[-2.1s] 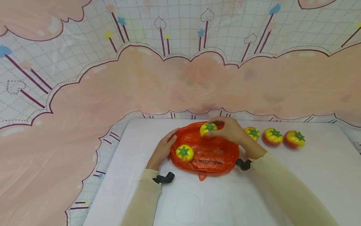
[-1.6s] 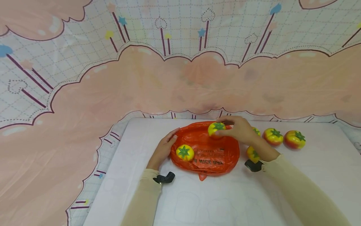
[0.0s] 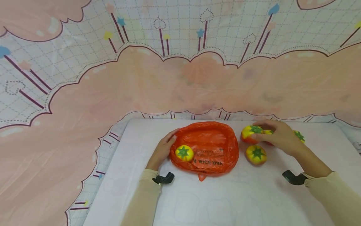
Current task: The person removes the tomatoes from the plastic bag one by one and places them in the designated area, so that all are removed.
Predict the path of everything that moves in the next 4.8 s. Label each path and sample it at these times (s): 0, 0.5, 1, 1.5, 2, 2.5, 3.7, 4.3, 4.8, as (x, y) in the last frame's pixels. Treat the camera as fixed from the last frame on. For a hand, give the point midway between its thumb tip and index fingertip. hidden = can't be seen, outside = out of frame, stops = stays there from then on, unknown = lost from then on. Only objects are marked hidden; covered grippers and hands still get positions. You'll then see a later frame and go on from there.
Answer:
yellow-red toy tomato: (252, 134) (268, 136) (276, 141) (279, 149) (278, 153) (278, 155) stops
right hand: (248, 130) (264, 132) (274, 137) (276, 144) (275, 148) (275, 150) (275, 152) (278, 147) (274, 136)

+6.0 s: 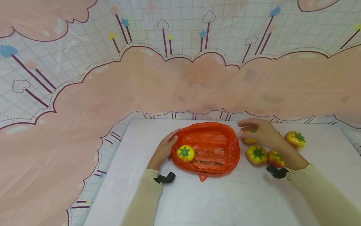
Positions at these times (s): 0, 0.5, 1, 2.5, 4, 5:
right hand: (234, 130) (221, 131) (210, 133) (186, 145) (179, 151) (183, 147)

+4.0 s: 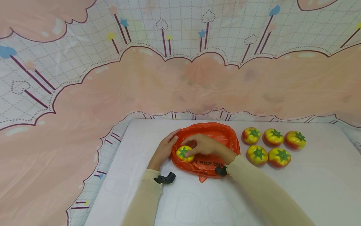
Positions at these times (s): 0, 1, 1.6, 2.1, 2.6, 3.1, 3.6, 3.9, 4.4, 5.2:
yellow-red toy tomato: (185, 154) (189, 151) (197, 147) (209, 143) (223, 140) (237, 137) (253, 137) (260, 138) (274, 138) (295, 147)
right hand: (179, 151) (183, 147) (192, 143) (204, 138) (219, 135) (233, 133) (250, 132) (259, 133) (273, 132) (292, 141)

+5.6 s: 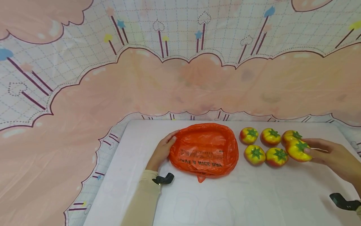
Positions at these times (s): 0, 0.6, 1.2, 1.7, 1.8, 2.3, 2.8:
yellow-red toy tomato: (299, 150) (300, 156) (300, 159) stops
right hand: (299, 145) (301, 150) stops

